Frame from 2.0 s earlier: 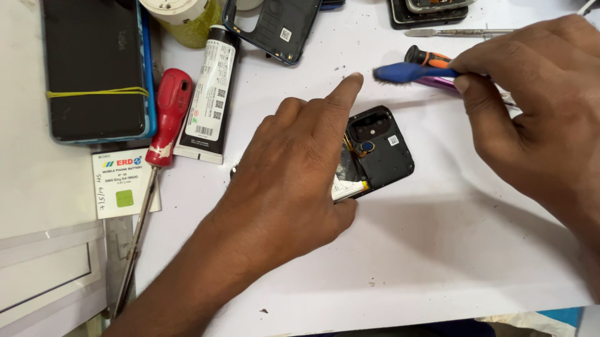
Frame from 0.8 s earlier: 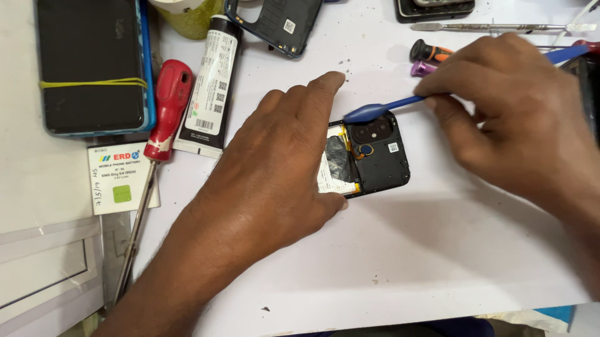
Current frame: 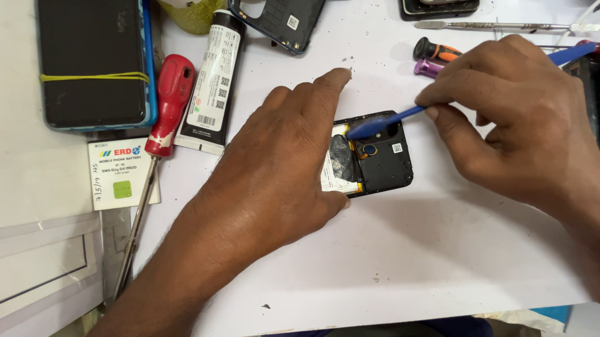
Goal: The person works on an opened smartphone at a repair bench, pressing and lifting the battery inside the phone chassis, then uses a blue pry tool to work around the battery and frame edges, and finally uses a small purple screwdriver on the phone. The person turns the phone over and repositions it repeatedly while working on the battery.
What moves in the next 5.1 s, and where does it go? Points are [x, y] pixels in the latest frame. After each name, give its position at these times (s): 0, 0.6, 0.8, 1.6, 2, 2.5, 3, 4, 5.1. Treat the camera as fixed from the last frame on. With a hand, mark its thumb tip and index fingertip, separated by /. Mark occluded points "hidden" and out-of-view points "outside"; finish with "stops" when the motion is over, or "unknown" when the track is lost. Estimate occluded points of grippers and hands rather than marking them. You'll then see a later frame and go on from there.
blue toothbrush: [417, 110] [426, 93] [433, 92] [436, 129] [418, 115] [424, 183] [422, 148] [423, 142] [426, 139]
left hand: [337, 202]/[335, 76] [332, 198]/[335, 79] [332, 195]/[327, 80] [354, 200]/[364, 108] [355, 193]/[368, 109] stops
right hand: [442, 110]/[429, 99] [450, 94]/[442, 82] [450, 97]/[444, 83] [426, 155]/[414, 114] [427, 175]/[415, 125] [445, 245]/[433, 196] [427, 205]/[419, 157] [425, 192]/[419, 147] [429, 191]/[418, 143]

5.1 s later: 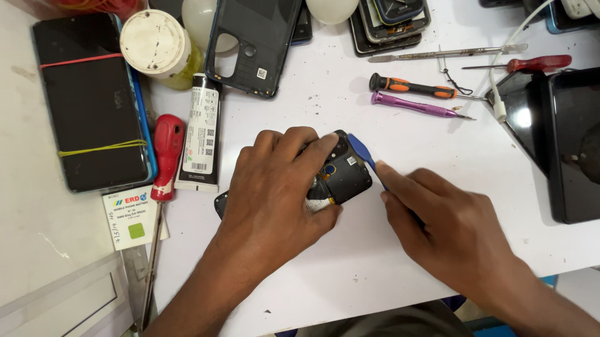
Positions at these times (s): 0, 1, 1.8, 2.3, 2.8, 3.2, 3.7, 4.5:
opened black smartphone: [325, 182] [318, 177] [322, 179] [325, 182] [333, 190] [361, 226] [364, 220] [366, 176]
blue toothbrush: [376, 168] [360, 214] [465, 89] [469, 100] stops
left hand: [330, 208]/[332, 139] [332, 221]/[306, 132] [336, 211]/[303, 142] [355, 205]/[306, 147] [360, 190]/[306, 125] [337, 172]/[338, 169] [334, 168]/[339, 174] [332, 171]/[337, 139]
right hand: [391, 200]/[379, 162] [391, 251]/[371, 210] [465, 100]/[471, 75] [377, 194]/[358, 205] [380, 174]/[369, 194] [377, 197]/[365, 207] [378, 191]/[358, 194] [405, 141]/[385, 143]

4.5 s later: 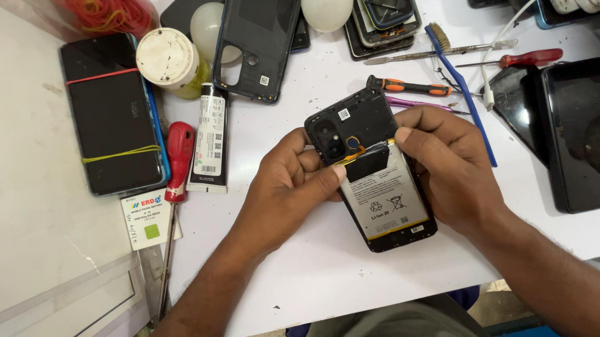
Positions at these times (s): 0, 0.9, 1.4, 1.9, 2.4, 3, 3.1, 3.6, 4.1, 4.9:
opened black smartphone: [369, 170] [370, 180] [370, 186] [369, 187] [364, 187] [360, 192] [361, 192] [369, 210] [368, 230] [371, 230]
left hand: [335, 165]/[339, 136] [338, 178]/[339, 136] [342, 180]/[345, 139] [342, 182]/[345, 139] [339, 182]/[337, 143] [344, 194]/[346, 140] [346, 195]/[348, 140] [344, 179]/[338, 139] [347, 176]/[349, 167] [352, 178]/[351, 172]
right hand: [405, 135]/[386, 138] [405, 145]/[390, 147] [407, 145]/[391, 150] [404, 148]/[392, 154] [404, 146]/[391, 151] [409, 137]/[395, 151] [409, 137]/[396, 153] [382, 172]/[376, 173] [370, 196]/[360, 196] [368, 197]/[368, 201]

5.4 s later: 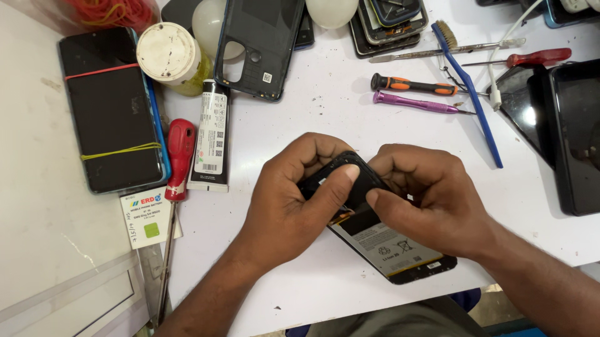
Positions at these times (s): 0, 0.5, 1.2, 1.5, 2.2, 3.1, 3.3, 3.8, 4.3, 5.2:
opened black smartphone: [373, 225] [371, 220] [371, 220] [371, 218] [365, 188] [361, 153] [366, 172] [381, 163] [374, 162] [383, 163]
left hand: [350, 173]/[351, 164] [351, 179]/[352, 161] [337, 162]/[356, 156] [336, 161]/[352, 154] [305, 143]/[330, 123] [292, 134]/[314, 141] [262, 137]/[277, 110] [250, 122]/[262, 110] [259, 122]/[269, 115] [284, 128]/[284, 111]
right hand: [376, 199]/[366, 196] [376, 199]/[369, 199] [376, 194]/[371, 198] [378, 193]/[372, 198] [402, 161]/[385, 158] [354, 204]/[388, 110] [378, 220]/[374, 130] [403, 203]/[389, 122] [397, 196]/[380, 129] [325, 96]/[331, 89]

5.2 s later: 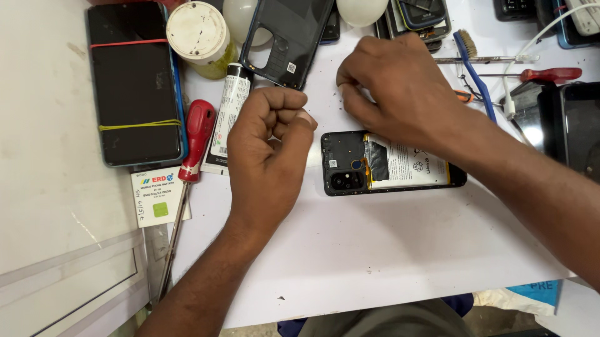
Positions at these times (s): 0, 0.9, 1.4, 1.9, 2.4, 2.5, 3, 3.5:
purple precision screwdriver: hidden hidden [429, 109] [465, 61] [493, 118] [479, 129] [471, 137] [467, 133]
left hand: [306, 119]/[307, 102] [333, 128]/[332, 124] [320, 118]/[326, 115] [321, 120]/[337, 120] [340, 131]/[356, 141] [340, 132]/[356, 140] [340, 132]/[358, 141] [339, 134]/[360, 137]
right hand: [344, 93]/[350, 87] [383, 101]/[370, 98] [432, 115]/[432, 96] [457, 81]/[476, 77] [482, 124]/[494, 104] [470, 127]/[495, 103] [455, 136]/[491, 115] [451, 135]/[489, 116]

